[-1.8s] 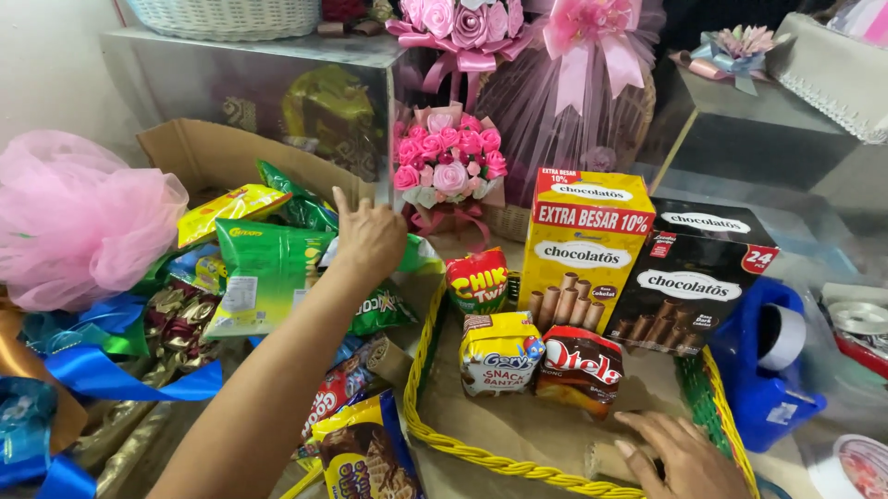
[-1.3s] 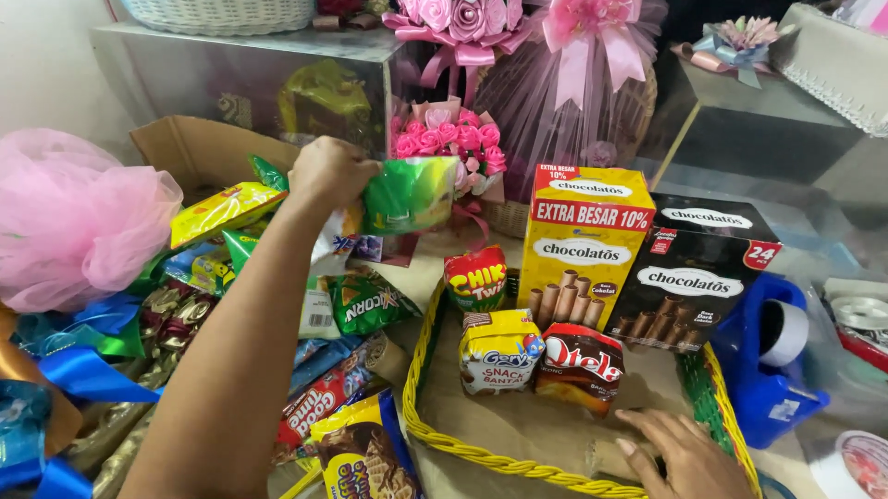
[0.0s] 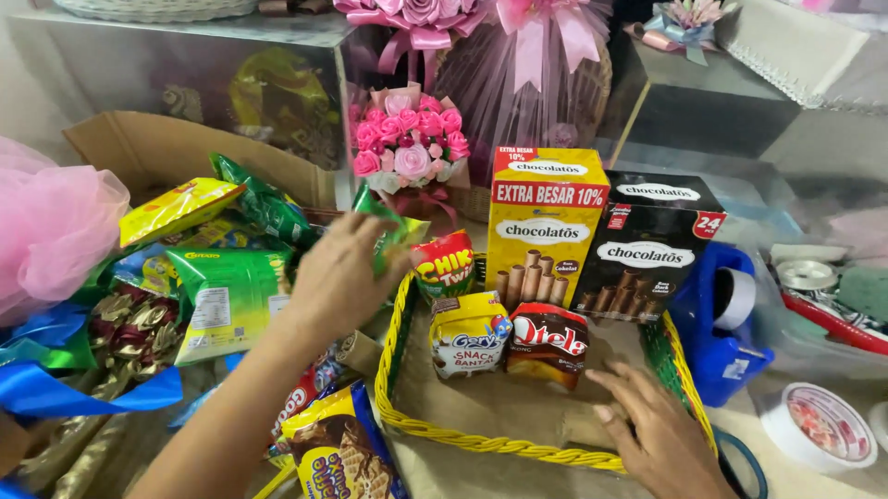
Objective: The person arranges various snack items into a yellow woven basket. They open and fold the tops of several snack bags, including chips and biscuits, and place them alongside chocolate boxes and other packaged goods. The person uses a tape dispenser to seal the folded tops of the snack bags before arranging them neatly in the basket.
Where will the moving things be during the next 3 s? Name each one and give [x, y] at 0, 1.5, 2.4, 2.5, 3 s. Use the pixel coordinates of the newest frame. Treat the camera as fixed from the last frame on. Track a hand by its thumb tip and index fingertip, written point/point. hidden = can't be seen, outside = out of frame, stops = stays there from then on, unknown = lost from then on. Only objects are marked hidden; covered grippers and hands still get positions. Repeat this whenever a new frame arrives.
yellow and white Gery snack bag: [469, 335] [538, 351] [561, 350] stops
red and brown Qtela snack bag: [547, 345] [614, 348] [634, 346] stops
yellow and brown chocolate biscuit pack: [337, 448] [337, 448] [337, 448] [337, 448] [344, 473]
left hand: [415, 253]/[392, 225] [523, 372]/[503, 321] [329, 460]/[275, 422] [346, 470]/[277, 413] [355, 479]/[296, 419]
right hand: [600, 409]/[589, 373] [628, 364]/[626, 310] [477, 465]/[470, 412] [484, 456]/[472, 418] [484, 461]/[475, 415]

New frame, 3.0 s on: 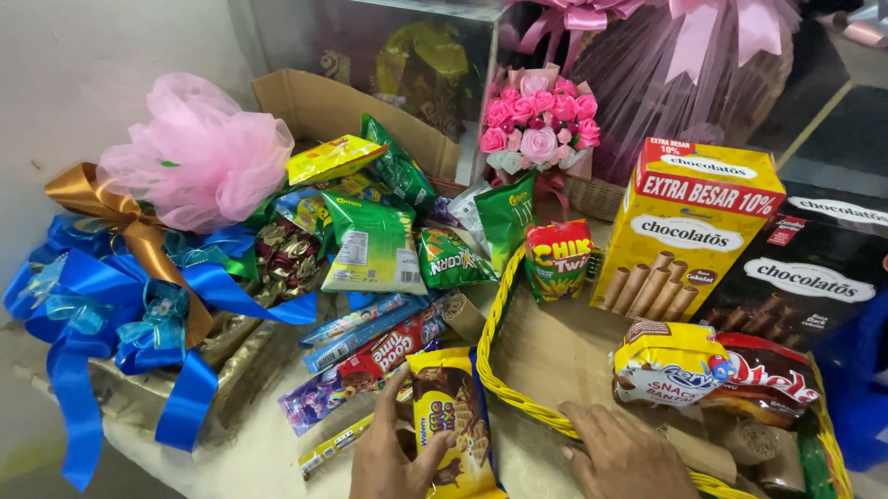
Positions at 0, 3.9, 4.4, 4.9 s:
yellow and brown chocolate biscuit pack: [451, 423] [484, 281] stops
yellow Chiki Balls bag: [334, 159] [340, 144] [261, 73] [338, 9]
left hand: [449, 432]/[403, 365] [368, 163]/[354, 125] [240, 69]/[248, 77] [266, 21]/[278, 30]

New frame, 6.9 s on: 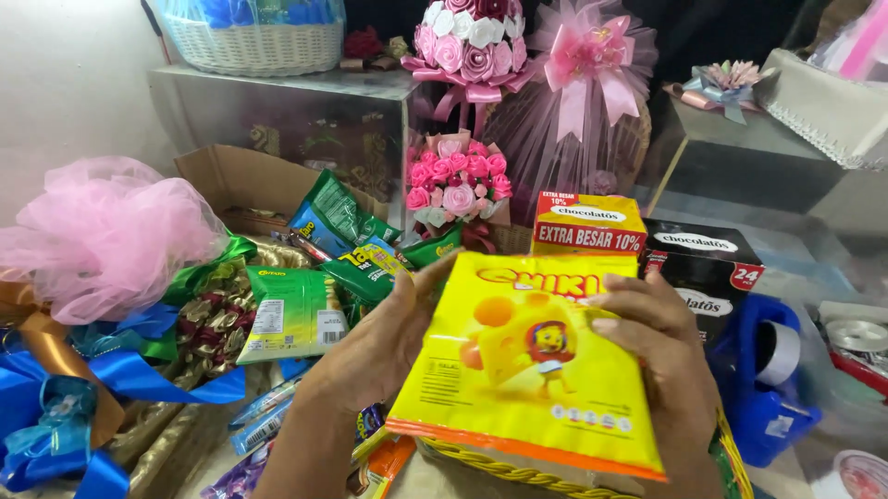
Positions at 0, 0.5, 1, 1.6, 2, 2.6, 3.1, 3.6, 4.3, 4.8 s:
yellow Chiki Balls bag: [530, 360] [522, 343] [538, 359] [538, 360] [527, 392] [543, 383] [568, 404] [557, 349] [528, 364] [490, 335]
green and blue Taro seaweed bag: [370, 270] [370, 270] [370, 270] [370, 270] [370, 270] [370, 270] [370, 270] [370, 270] [387, 285] [288, 226]
left hand: [407, 277]/[465, 257] [475, 339]/[465, 241] [487, 370]/[509, 289] [503, 394]/[529, 359] [497, 364]/[522, 311] [504, 351]/[515, 339] [535, 347]/[539, 338] [299, 240]/[307, 226] [389, 273]/[358, 249] [278, 228]/[226, 208]
right hand: [576, 366]/[609, 322] [619, 303]/[617, 267] [632, 308]/[627, 313] [641, 324]/[624, 322] [607, 327]/[599, 343] [587, 333]/[586, 349] [602, 341]/[598, 352] [633, 305]/[626, 311] [575, 310]/[581, 317] [574, 307]/[563, 295]

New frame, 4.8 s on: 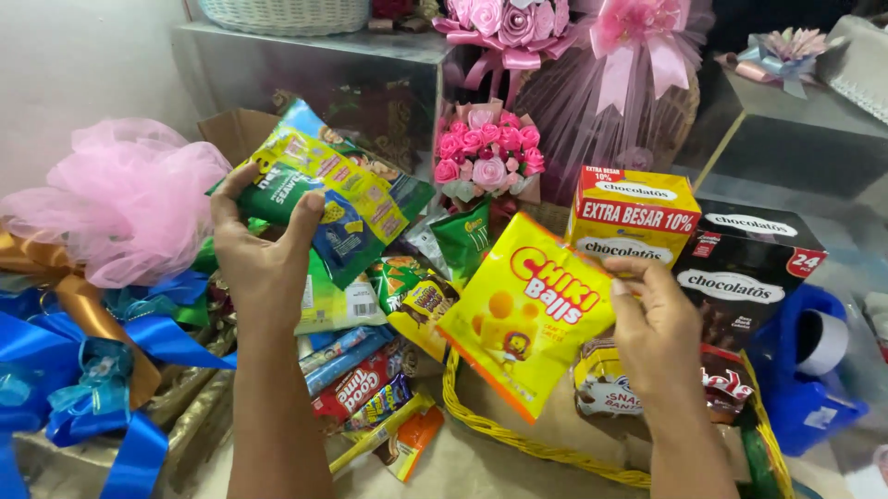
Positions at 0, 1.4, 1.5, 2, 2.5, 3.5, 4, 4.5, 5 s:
yellow Chiki Balls bag: [527, 312] [397, 245] stops
green and blue Taro seaweed bag: [326, 191] [659, 405] [646, 417] outside outside [545, 330] [573, 347] [594, 389] [597, 394]
left hand: [314, 193]/[260, 171] [617, 454]/[625, 399] [602, 446]/[619, 405] [569, 491]/outside unknown
right hand: [613, 287]/[601, 275] [771, 374]/[741, 338] [756, 389]/[723, 352] outside/[766, 415] outside [626, 396]/[629, 342] [690, 344]/[656, 311] [651, 361]/[634, 338] [648, 352]/[634, 330]

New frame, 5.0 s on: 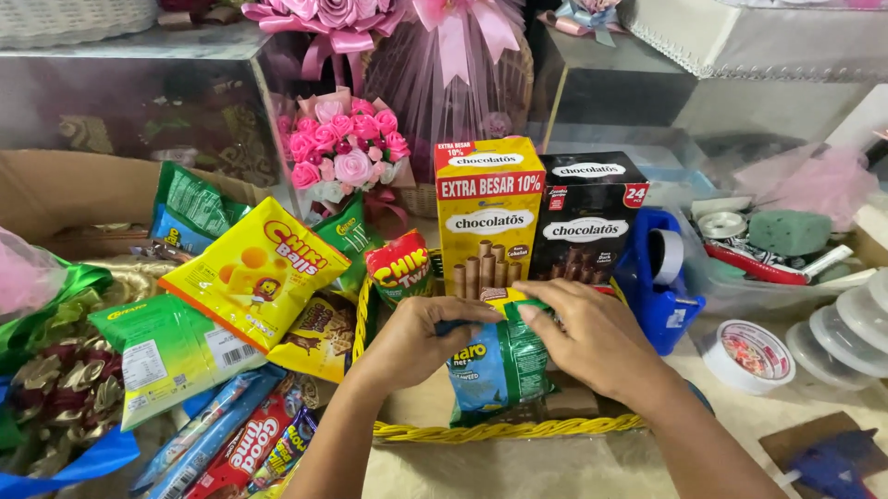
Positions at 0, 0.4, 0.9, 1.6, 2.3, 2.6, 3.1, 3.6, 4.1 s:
left hand: [473, 331]/[499, 317] [485, 335]/[494, 317] [483, 329]/[488, 324] stops
right hand: [530, 309]/[516, 291] [535, 320]/[525, 312] [547, 312]/[533, 298] [676, 281]/[685, 311] [695, 283]/[693, 293] [686, 300]/[691, 309] [677, 312]/[681, 323] [682, 314]/[682, 320] [677, 313]/[687, 339]

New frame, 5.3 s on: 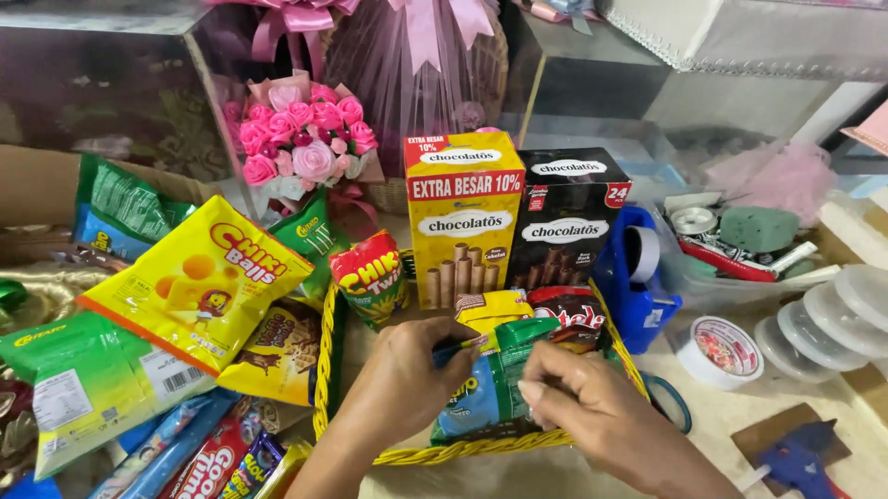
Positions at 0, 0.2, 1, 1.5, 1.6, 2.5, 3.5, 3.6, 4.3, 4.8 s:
green and blue Taro seaweed bag: [493, 381] [492, 383] [510, 382] [512, 386] [511, 386] [481, 393] [466, 359] [466, 355] [466, 390] [472, 408]
left hand: [472, 350]/[474, 349] [475, 359]/[479, 355] [503, 376]/[495, 368] [491, 377]/[480, 383] [492, 375]/[480, 381] [454, 349]/[453, 352] [464, 349]/[432, 309] [462, 345]/[436, 294] [470, 319]/[481, 298] [488, 347]/[505, 329]
right hand: [527, 384]/[541, 406] [510, 369]/[526, 393] [520, 375]/[531, 386] [509, 396]/[522, 397] [512, 393]/[519, 395] [558, 380]/[541, 336] [474, 375]/[484, 323] [474, 370]/[490, 320] [496, 351]/[493, 312] [500, 344]/[486, 314]

